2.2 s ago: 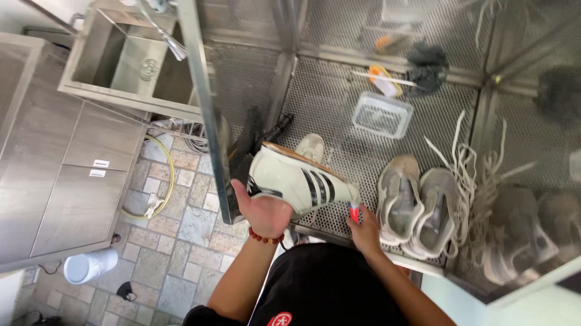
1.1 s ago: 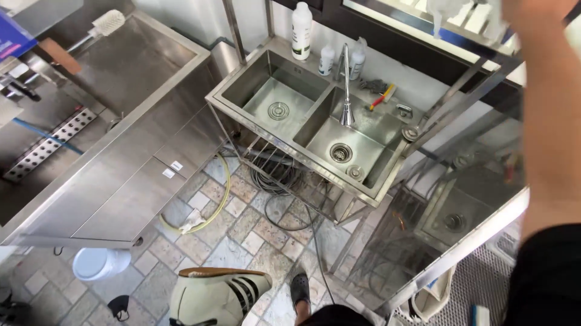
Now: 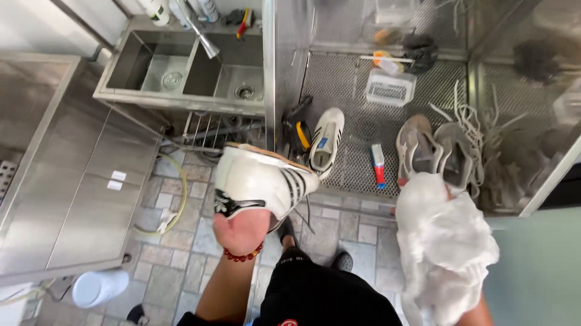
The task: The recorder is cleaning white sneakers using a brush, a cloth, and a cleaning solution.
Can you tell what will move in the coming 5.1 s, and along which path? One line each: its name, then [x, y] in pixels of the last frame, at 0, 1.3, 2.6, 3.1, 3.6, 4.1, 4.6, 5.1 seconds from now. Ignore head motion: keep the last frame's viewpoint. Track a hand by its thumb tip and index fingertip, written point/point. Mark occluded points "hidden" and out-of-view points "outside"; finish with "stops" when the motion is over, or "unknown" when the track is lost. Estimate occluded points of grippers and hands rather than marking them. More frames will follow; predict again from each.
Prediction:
white sneaker with black stripes: [263, 181] [305, 167] [287, 162] [314, 166] [287, 165] [285, 188] [267, 166] [304, 152]
white cloth: [442, 249] [341, 211] [316, 210] [335, 193] [342, 167] [335, 172] [339, 191] [331, 176]
left hand: [215, 220]/[238, 165] [307, 195]/[347, 175] [202, 184]/[244, 139] [272, 206]/[289, 164] [269, 199]/[291, 162] [285, 230]/[311, 166] [212, 201]/[226, 148] [280, 197]/[306, 182]
right hand: [436, 200]/[434, 180] [353, 213]/[355, 190] [329, 213]/[335, 205] [319, 206]/[329, 178] [343, 190]/[353, 172] [333, 197]/[334, 190] [338, 206]/[337, 193] [321, 210]/[321, 197]

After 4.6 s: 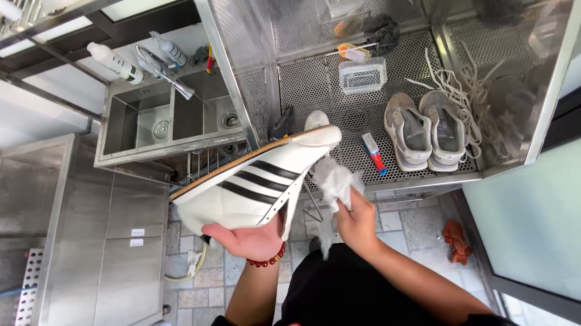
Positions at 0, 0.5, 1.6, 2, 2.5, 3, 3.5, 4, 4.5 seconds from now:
white sneaker with black stripes: [254, 184] [294, 160] [297, 149] [291, 147] [296, 139] [282, 148] [316, 164] [320, 166] [299, 175]
white cloth: [335, 190] [318, 179] [306, 155] [317, 197] [297, 167] [349, 215] [355, 182] [339, 204] [327, 213]
left hand: [208, 229]/[213, 177] [282, 208]/[304, 188] [266, 206]/[287, 165] [259, 198]/[289, 163] [280, 195]/[303, 161] [266, 184]/[282, 155] [301, 200]/[321, 174] [305, 234]/[327, 196] [320, 247]/[318, 206]
right hand: [337, 205]/[333, 192] [318, 213]/[314, 200] [310, 169]/[317, 156] [314, 227]/[303, 219] [309, 187]/[301, 170] [355, 214]/[350, 200] [349, 195]/[351, 185] [358, 239]/[353, 223] [346, 241]/[332, 221]

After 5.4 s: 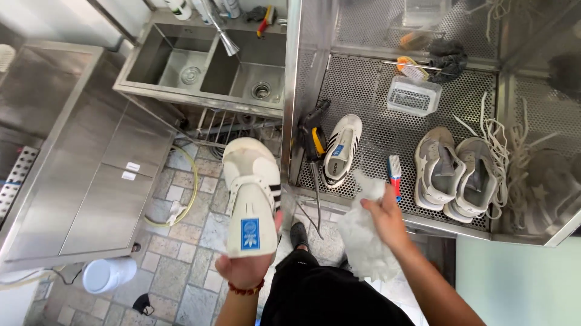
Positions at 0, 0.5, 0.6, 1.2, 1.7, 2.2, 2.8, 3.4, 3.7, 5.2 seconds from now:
white sneaker with black stripes: [251, 197] [245, 179] [253, 173] [339, 152] [371, 155] [361, 173] [360, 161] [366, 165] stops
blue and red scrub brush: [395, 177] [391, 178] [391, 178] [387, 180] [421, 141] [409, 100] [416, 98] [383, 154] [384, 167] [378, 174]
white cloth: [365, 231] [386, 140] [375, 156] [387, 137] stops
left hand: [217, 258]/[241, 209] [214, 218]/[240, 181] [225, 205]/[249, 174] [317, 180]/[328, 159] [362, 181]/[365, 163] [352, 196]/[354, 181] [351, 175]/[355, 171] [364, 173]/[373, 171] [367, 171]/[376, 166] [349, 169]/[371, 168]
right hand: [365, 202]/[370, 186] [400, 160]/[406, 159] [379, 174]/[386, 176] [386, 192]/[395, 183] [423, 150]/[423, 148] [413, 104]/[415, 98] [416, 97]/[418, 97] [389, 158]/[384, 165] [392, 174]/[388, 175] [380, 174]/[373, 169]

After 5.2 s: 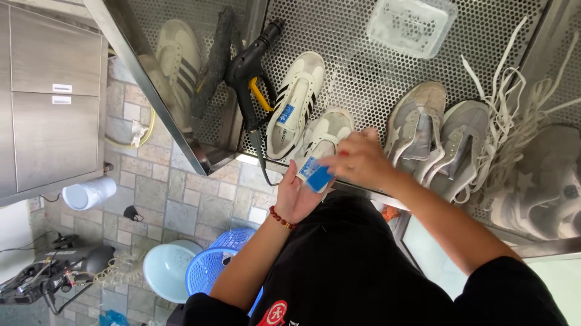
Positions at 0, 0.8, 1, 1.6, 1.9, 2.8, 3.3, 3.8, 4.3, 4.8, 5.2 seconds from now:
white sneaker with black stripes: [321, 148] [321, 150] [323, 149] [319, 158] [319, 153] [319, 156] [320, 157] [329, 161] [331, 161] [331, 160] [324, 151]
blue and red scrub brush: [327, 172] [336, 155] [342, 148] [360, 144] [342, 167] [338, 144] [346, 148] [352, 147] [347, 147] [350, 171] [332, 145]
left hand: [291, 159]/[324, 155] [289, 161]/[320, 154] [292, 161]/[320, 153] [297, 167]/[315, 160] [309, 178]/[321, 160] [309, 178]/[320, 162] [311, 168]/[324, 160] [310, 166]/[327, 150] [312, 181]/[331, 163] [306, 177]/[322, 156] [305, 173]/[318, 153]
right hand: [330, 173]/[321, 164] [340, 155]/[334, 144] [340, 158]/[333, 149] [361, 152]/[364, 133] [346, 180]/[347, 160] [337, 156]/[344, 142] [333, 159]/[337, 165] [340, 166]/[345, 158] [349, 163]/[351, 141] [353, 186]/[355, 167] [337, 160]/[338, 142]

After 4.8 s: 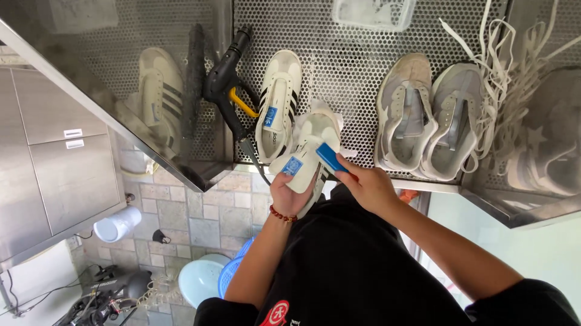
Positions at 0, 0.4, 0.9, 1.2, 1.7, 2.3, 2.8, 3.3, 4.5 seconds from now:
white sneaker with black stripes: [312, 154] [305, 147] [307, 141] [310, 138] [314, 144] [313, 150] [318, 143] [329, 145] [319, 144]
blue and red scrub brush: [333, 161] [310, 139] [321, 162] [321, 156] [350, 150] [329, 145] [321, 184] [332, 176] [326, 163]
left hand: [291, 175]/[303, 151] [290, 172]/[300, 150] [302, 174]/[312, 156] [311, 175]/[314, 160] [304, 178]/[318, 153] [286, 167]/[313, 151] [291, 150]/[317, 143] [326, 185]/[328, 168] [319, 187]/[321, 163]
right hand: [338, 176]/[338, 157] [317, 153]/[317, 135] [322, 177]/[327, 158] [324, 173]/[329, 154] [350, 167]/[358, 143] [332, 163]/[336, 142] [327, 203]/[327, 178] [339, 194]/[337, 166] [332, 178]/[331, 158]

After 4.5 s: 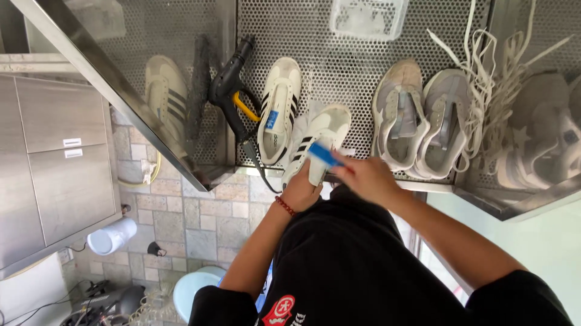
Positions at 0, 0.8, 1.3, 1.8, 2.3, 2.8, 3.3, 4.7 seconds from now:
white sneaker with black stripes: [320, 143] [319, 139] [317, 143] [320, 145] [324, 138] [324, 131] [325, 119] [322, 129]
blue and red scrub brush: [328, 158] [320, 169] [327, 163] [316, 173] [321, 175] [308, 165] [312, 151] [353, 148]
left hand: [320, 184]/[322, 161] [317, 177]/[321, 166] [318, 183]/[323, 166] [314, 183]/[322, 155] [323, 180]/[320, 141] [314, 174]/[318, 167] [283, 141]/[299, 145] [333, 98]/[330, 94]
right hand: [333, 171]/[332, 154] [328, 183]/[322, 162] [336, 175]/[328, 159] [330, 177]/[315, 168] [335, 173]/[320, 170] [321, 172]/[310, 157] [318, 167]/[320, 148] [361, 159]/[357, 150]

